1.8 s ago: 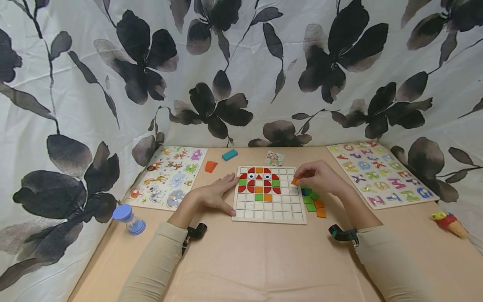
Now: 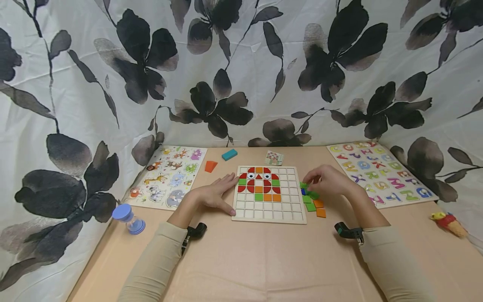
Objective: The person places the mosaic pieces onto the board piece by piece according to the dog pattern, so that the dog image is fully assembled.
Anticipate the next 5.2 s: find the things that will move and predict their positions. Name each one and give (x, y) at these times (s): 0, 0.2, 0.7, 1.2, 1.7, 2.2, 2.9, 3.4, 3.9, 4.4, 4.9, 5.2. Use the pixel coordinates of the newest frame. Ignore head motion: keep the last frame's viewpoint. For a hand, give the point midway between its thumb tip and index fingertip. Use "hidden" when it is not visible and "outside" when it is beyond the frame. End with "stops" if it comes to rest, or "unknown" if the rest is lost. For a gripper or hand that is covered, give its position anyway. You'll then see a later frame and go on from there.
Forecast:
dark green quarter-circle tile: (308, 191) (308, 191) (307, 191) (289, 190) (286, 199) stops
blue curved tile: (303, 191) (303, 191) (303, 191) (303, 191) (303, 191) (303, 191) (303, 191) (303, 191) (303, 190) (298, 186) (295, 200) (294, 200)
right hand: (305, 187) (306, 192) (307, 192) (291, 191) (284, 201) (282, 202) (301, 185) (303, 192) (304, 191) (296, 188) (292, 199) (292, 200)

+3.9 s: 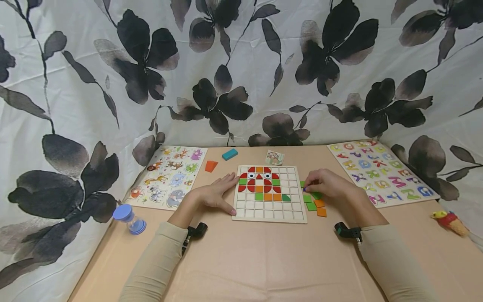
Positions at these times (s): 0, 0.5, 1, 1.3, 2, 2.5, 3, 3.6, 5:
blue curved tile: (304, 189) (298, 186) (295, 199) stops
light green square tile: (303, 184) (303, 184) (303, 184) (303, 184) (303, 184) (303, 184) (302, 177) (260, 202) (259, 204)
right hand: (304, 190) (297, 187) (293, 198) (293, 199) (294, 198) (305, 182) (303, 178) (261, 205) (316, 200)

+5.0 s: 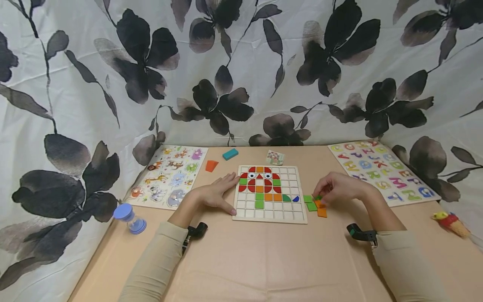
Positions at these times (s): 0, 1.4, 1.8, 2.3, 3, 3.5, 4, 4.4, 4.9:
orange square tile: (319, 203) (277, 192) (269, 202) stops
orange square tile: (321, 212) (321, 212) (321, 212) (321, 212) (321, 212) (322, 213) (326, 207) (306, 193) (279, 202)
right hand: (316, 200) (278, 190) (268, 201) (265, 204) (294, 197) (321, 215) (325, 210) (305, 195) (277, 202)

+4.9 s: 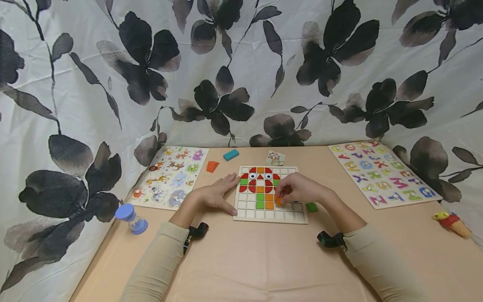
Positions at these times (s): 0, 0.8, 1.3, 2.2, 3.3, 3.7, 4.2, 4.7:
light green square tile: (318, 196) (318, 196) (318, 196) (316, 190) (289, 206) stops
right hand: (278, 202) (277, 205) (302, 188) (315, 190) (286, 204) (286, 205) (303, 193) (308, 199)

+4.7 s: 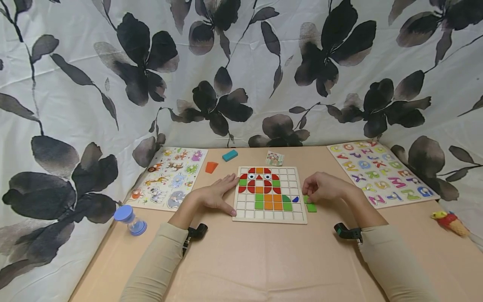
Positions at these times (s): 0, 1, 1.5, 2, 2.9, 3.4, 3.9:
light green square tile: (307, 200) (267, 195) (257, 213) stops
right hand: (307, 199) (267, 195) (254, 214) (262, 207) (310, 208) (308, 202) unknown

